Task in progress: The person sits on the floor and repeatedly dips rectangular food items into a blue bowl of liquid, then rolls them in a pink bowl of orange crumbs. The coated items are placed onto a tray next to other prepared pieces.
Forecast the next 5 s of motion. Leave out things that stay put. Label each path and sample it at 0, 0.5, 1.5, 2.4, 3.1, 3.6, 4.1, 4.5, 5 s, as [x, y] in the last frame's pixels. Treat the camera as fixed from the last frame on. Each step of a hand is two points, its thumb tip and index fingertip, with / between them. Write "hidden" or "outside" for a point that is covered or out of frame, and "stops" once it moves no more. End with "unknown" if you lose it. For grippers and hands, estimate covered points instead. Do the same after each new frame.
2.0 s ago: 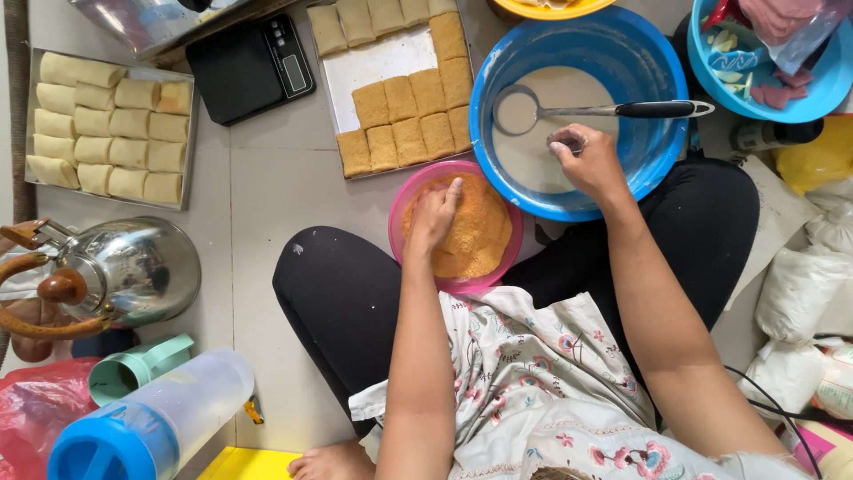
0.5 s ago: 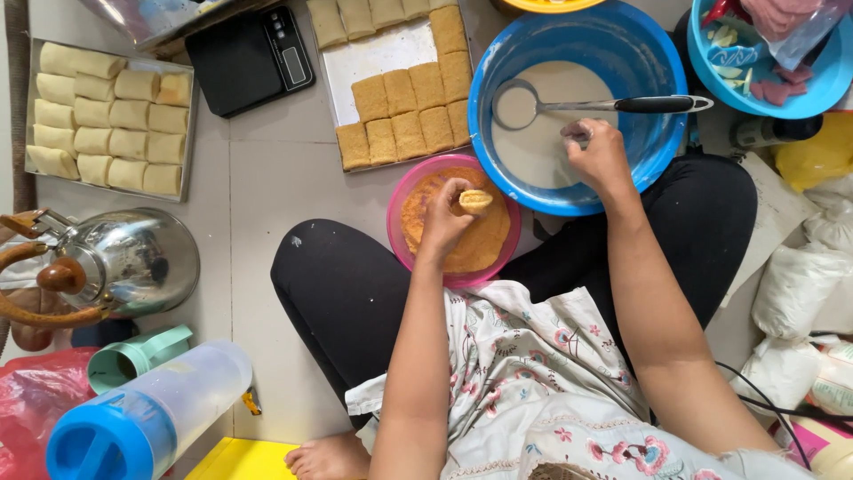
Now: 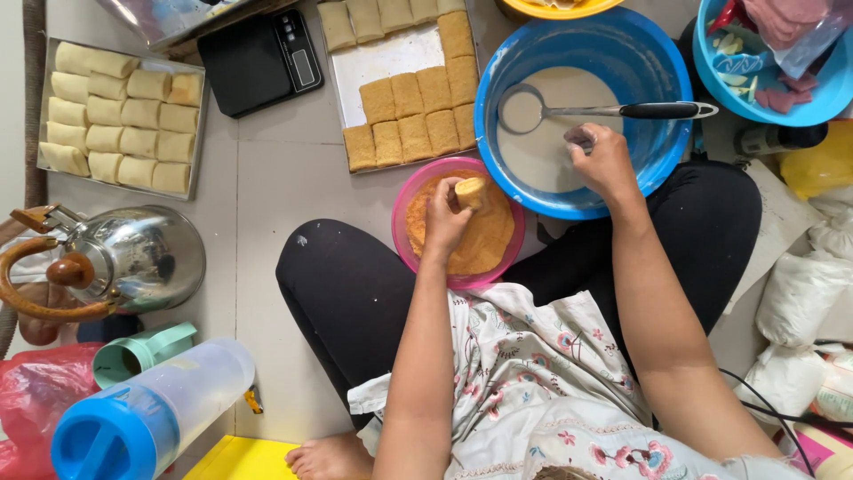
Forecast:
crumb-coated rectangular pastry roll: [469, 193] [480, 224] [471, 195] [475, 211] [475, 200] [482, 204] [477, 193] [479, 203] [470, 201]
left hand: [477, 210]/[465, 181] [479, 210]/[474, 215] [483, 212]/[470, 185] [475, 206]/[463, 199] [485, 215]/[477, 190] [485, 202]/[471, 189] [490, 205]/[477, 178] [474, 198]/[474, 198] [479, 208]/[462, 189]
right hand: [570, 146]/[568, 134] [584, 142]/[581, 134] [583, 147]/[573, 132] [572, 146]/[565, 132] [568, 146]/[562, 133] [568, 145]/[563, 133] [568, 147]/[564, 135] [569, 146]/[564, 135] [554, 151]/[551, 138]

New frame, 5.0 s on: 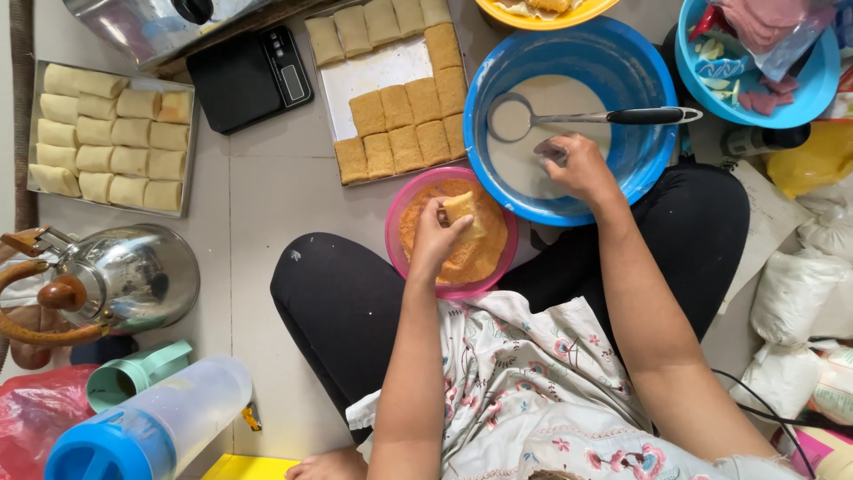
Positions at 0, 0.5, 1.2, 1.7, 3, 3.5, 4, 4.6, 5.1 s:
crumb-coated rectangular pastry roll: [461, 213] [471, 219] [457, 203] [410, 170] [344, 113] [353, 116] [351, 113] [343, 110] [343, 115]
left hand: [470, 220]/[453, 201] [479, 234]/[469, 207] [456, 205]/[442, 194] [410, 168]/[391, 162] [340, 112]/[322, 107] [349, 110]/[334, 106] [350, 119]/[333, 112] [340, 125]/[331, 108] [341, 108]/[347, 89]
right hand: [542, 161]/[539, 149] [515, 186]/[507, 176] [509, 192]/[499, 182] [517, 179]/[504, 175] [504, 139]/[501, 131] stops

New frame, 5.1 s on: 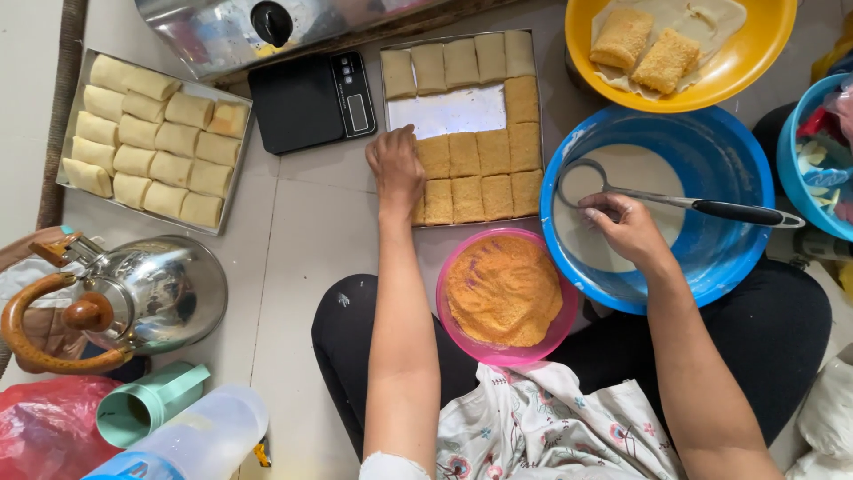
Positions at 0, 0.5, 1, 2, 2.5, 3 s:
left hand: [406, 148]/[414, 128] [474, 173]/[478, 153] [507, 231]/[508, 213] [532, 199]/[529, 199] [517, 198]/[516, 194] [515, 206]/[514, 193]
right hand: [585, 209]/[580, 199] [594, 210]/[589, 200] [633, 238]/[627, 228] [620, 228]/[616, 220] [618, 228]/[614, 220] [634, 241]/[617, 227]

